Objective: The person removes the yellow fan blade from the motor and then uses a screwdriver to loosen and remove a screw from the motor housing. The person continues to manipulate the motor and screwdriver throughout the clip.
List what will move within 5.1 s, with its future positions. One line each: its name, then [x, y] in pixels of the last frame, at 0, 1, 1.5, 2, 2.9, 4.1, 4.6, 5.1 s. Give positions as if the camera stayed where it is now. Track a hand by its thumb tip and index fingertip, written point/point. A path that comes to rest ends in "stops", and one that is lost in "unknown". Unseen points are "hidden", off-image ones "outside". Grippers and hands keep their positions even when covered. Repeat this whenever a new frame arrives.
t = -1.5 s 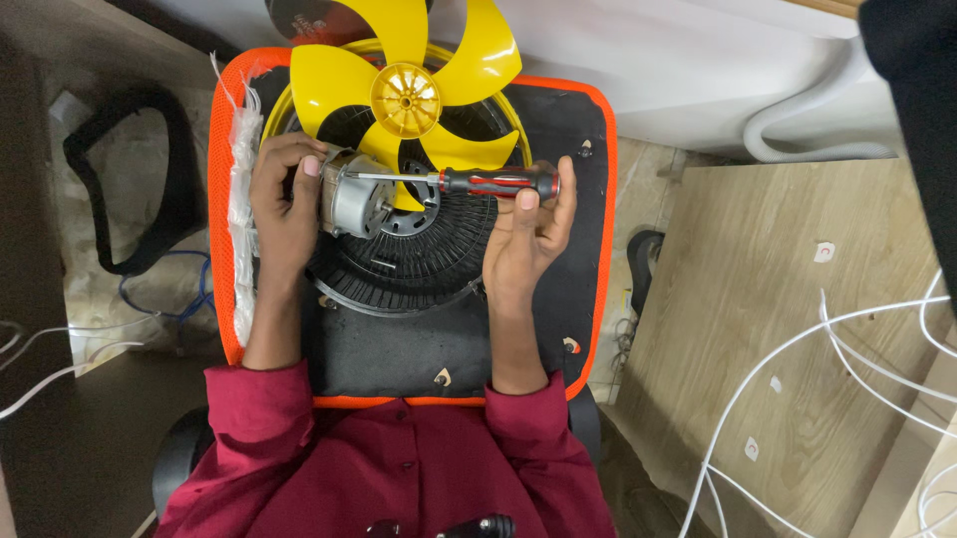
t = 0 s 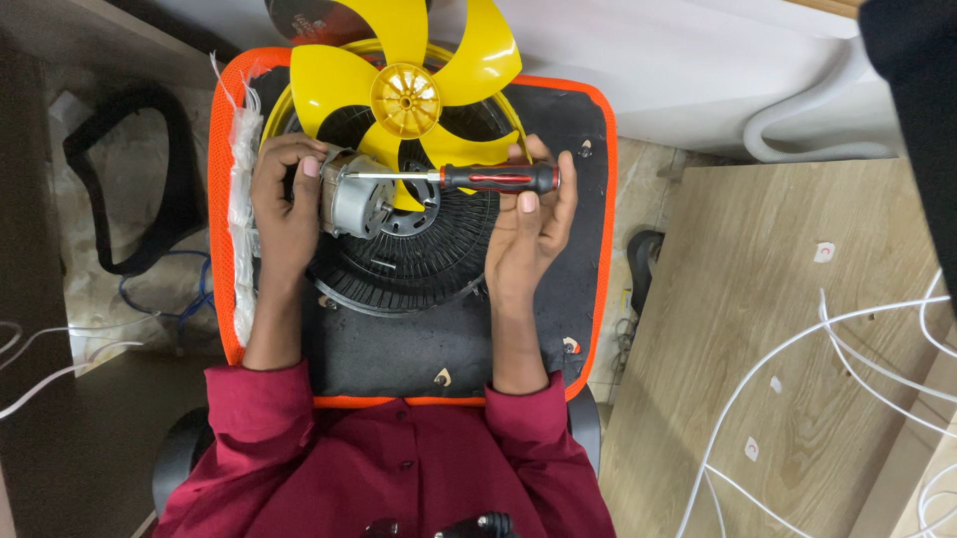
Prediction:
left hand: [313, 159]/[317, 160] [313, 158]/[317, 161] [313, 158]/[317, 161] [311, 158]/[317, 161] [311, 157]/[315, 160] [317, 171]/[323, 161] [297, 159]/[310, 157] [265, 156]/[306, 164]

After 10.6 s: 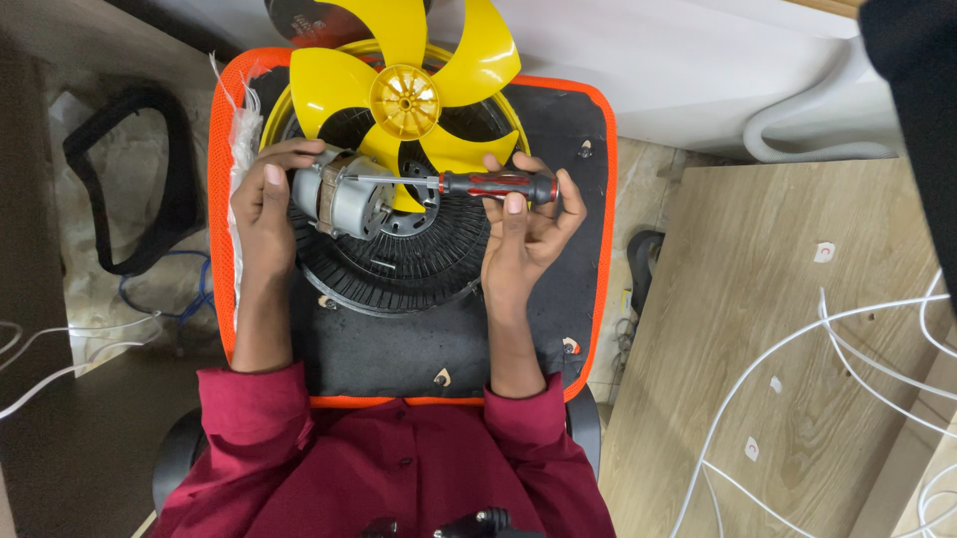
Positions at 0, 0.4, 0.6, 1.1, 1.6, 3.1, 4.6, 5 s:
left hand: [278, 164]/[311, 165] [318, 175]/[324, 163] stops
right hand: [513, 200]/[560, 169] [510, 194]/[564, 154] [515, 193]/[566, 156] [519, 203]/[569, 162] [521, 201]/[565, 156] [524, 196]/[562, 158] [533, 191]/[560, 156] [524, 191]/[563, 154]

